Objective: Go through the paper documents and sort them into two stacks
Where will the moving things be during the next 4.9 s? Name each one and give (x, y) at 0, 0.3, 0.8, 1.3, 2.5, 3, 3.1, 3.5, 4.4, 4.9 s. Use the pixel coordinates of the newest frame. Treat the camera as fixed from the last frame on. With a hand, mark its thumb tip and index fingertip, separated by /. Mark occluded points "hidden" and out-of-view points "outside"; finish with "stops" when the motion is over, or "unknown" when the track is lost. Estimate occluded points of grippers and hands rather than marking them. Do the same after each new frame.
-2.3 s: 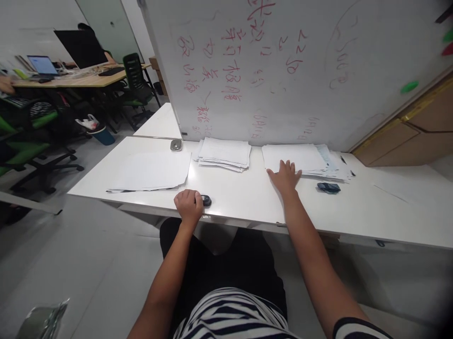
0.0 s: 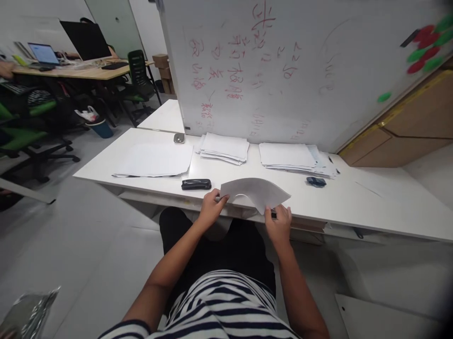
white paper document: (255, 191) (256, 204) (237, 199) (238, 213) (233, 204) (233, 204) (234, 204) (234, 203) (234, 204) (250, 205)
left hand: (227, 199)/(225, 200) (229, 206)/(220, 196) (224, 197)/(227, 196) (215, 199)/(214, 192) (201, 186)/(201, 181) (201, 186)/(202, 181) (201, 186)/(202, 181) (202, 187)/(203, 182) (218, 166)/(212, 160) (193, 171)/(198, 178)
right hand: (268, 211)/(268, 215) (286, 219)/(288, 217) (254, 232)/(257, 219) (260, 222)/(259, 220) (255, 211)/(253, 210) (255, 210)/(253, 209) (256, 210)/(253, 209) (256, 210)/(253, 209) (256, 212)/(253, 210) (273, 214)/(273, 211)

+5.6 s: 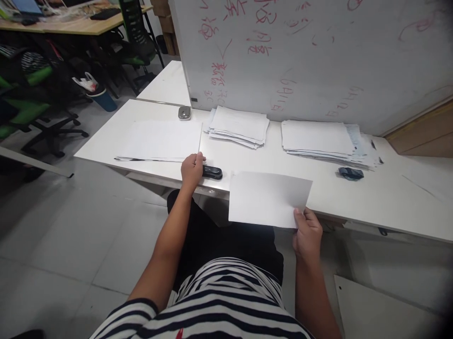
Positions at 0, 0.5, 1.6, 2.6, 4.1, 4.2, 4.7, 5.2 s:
white paper document: (269, 200) (267, 153) (241, 123) stops
white paper document: (316, 137) (316, 137) (316, 137) (320, 134) (283, 193) (279, 195) (293, 182) (273, 177)
left hand: (200, 153)/(206, 161) (199, 154)/(205, 161) (198, 154)/(204, 161) (199, 153)/(205, 160) (249, 195)/(244, 206) (246, 198)/(243, 207) (238, 205)/(239, 202) (236, 174)/(235, 170)
right hand: (297, 210)/(297, 203) (296, 161)/(296, 158) (285, 147)/(300, 134) (288, 145)/(288, 145) (307, 209)/(305, 210) (304, 212)/(303, 211) (309, 200)/(313, 192) (291, 179)/(292, 181)

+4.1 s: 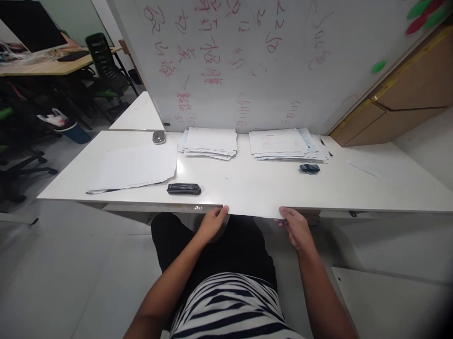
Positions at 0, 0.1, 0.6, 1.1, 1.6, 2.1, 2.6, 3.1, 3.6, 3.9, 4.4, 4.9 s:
white paper document: (254, 197) (251, 200) (254, 186) (237, 185) (234, 190) (232, 217) (221, 212) (222, 211) (221, 209) (222, 209) stops
left hand: (227, 205)/(226, 216) (225, 208)/(224, 217) (216, 216)/(217, 213) (209, 187)/(209, 184) (211, 196)/(208, 187) (192, 180)/(189, 185) (190, 177)/(188, 185) (190, 178)/(187, 186) (191, 179)/(188, 186) (191, 180)/(188, 187) (187, 181)/(189, 186) (188, 183)/(190, 187)
right hand: (280, 208)/(280, 209) (277, 211)/(278, 210) (275, 199)/(278, 192) (258, 184)/(260, 184) (257, 198)/(257, 204) (258, 216)/(255, 212) (248, 211)/(245, 207) (249, 208)/(247, 206) stops

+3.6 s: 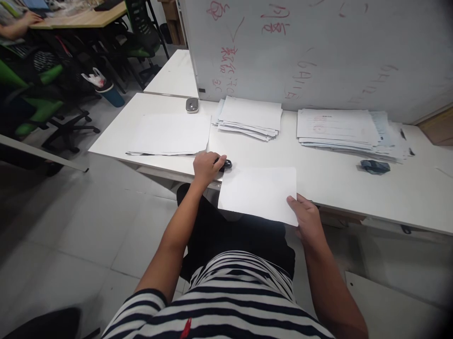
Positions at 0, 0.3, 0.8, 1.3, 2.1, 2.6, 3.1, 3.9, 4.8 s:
white paper document: (258, 193) (258, 193) (259, 192) (259, 193) (287, 187) (277, 159) (250, 114) stops
white paper document with red markings: (336, 126) (336, 126) (336, 126) (336, 126) (336, 126) (336, 126) (336, 126) (342, 122) (274, 175)
left hand: (224, 155)/(219, 162) (224, 156)/(219, 163) (220, 157)/(220, 163) (221, 159)/(222, 163) (220, 159)/(221, 163) (219, 160)/(221, 163) (218, 160)/(220, 165) (217, 160)/(220, 163) (233, 171)/(233, 170)
right hand: (287, 196)/(284, 193) (287, 196)/(283, 191) (287, 196)/(282, 191) (287, 196)/(281, 191) (315, 200)/(310, 195) (303, 164)/(304, 174) (284, 126)/(287, 119) (311, 132)/(312, 133) (262, 196)/(258, 189)

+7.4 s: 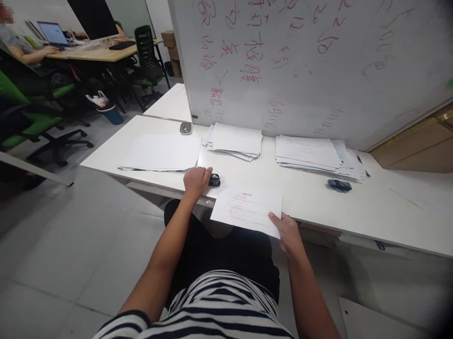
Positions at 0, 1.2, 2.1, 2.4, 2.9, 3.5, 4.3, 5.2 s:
white paper document with red markings: (247, 209) (240, 207) (230, 213) (230, 214) (230, 216) (224, 214) (223, 215) (276, 203)
right hand: (270, 212)/(266, 210) (260, 211)/(258, 206) (238, 231)/(240, 220) (237, 232)/(240, 218) (237, 233)/(240, 219) (230, 231)/(230, 219) (228, 233)/(227, 224) (285, 221)/(286, 214)

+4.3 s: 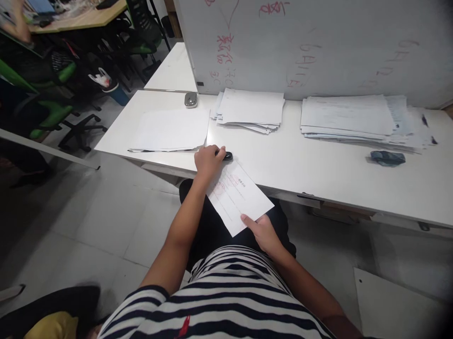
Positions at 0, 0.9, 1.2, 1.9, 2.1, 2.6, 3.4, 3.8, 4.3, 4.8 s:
white paper document with red markings: (236, 195) (298, 182) (290, 175) (249, 107) stops
white paper document: (345, 115) (345, 115) (345, 115) (345, 115) (345, 115) (353, 110) (349, 110) (336, 105) (287, 182) (274, 201)
left hand: (224, 147)/(219, 159) (220, 148)/(218, 158) (219, 150)/(219, 157) (218, 150)/(218, 158) (218, 150)/(218, 157) (218, 150)/(218, 159) (218, 150)/(218, 159) (218, 149)/(218, 159) (222, 150)/(221, 154) (225, 195)/(232, 185)
right hand: (242, 214)/(241, 204) (308, 202)/(309, 193) (305, 193)/(307, 187) (283, 107)/(290, 99) (302, 122)/(311, 111) (317, 124)/(315, 123) (318, 126)/(312, 127) (345, 117)/(341, 113) (265, 196)/(266, 180) (275, 213)/(263, 197)

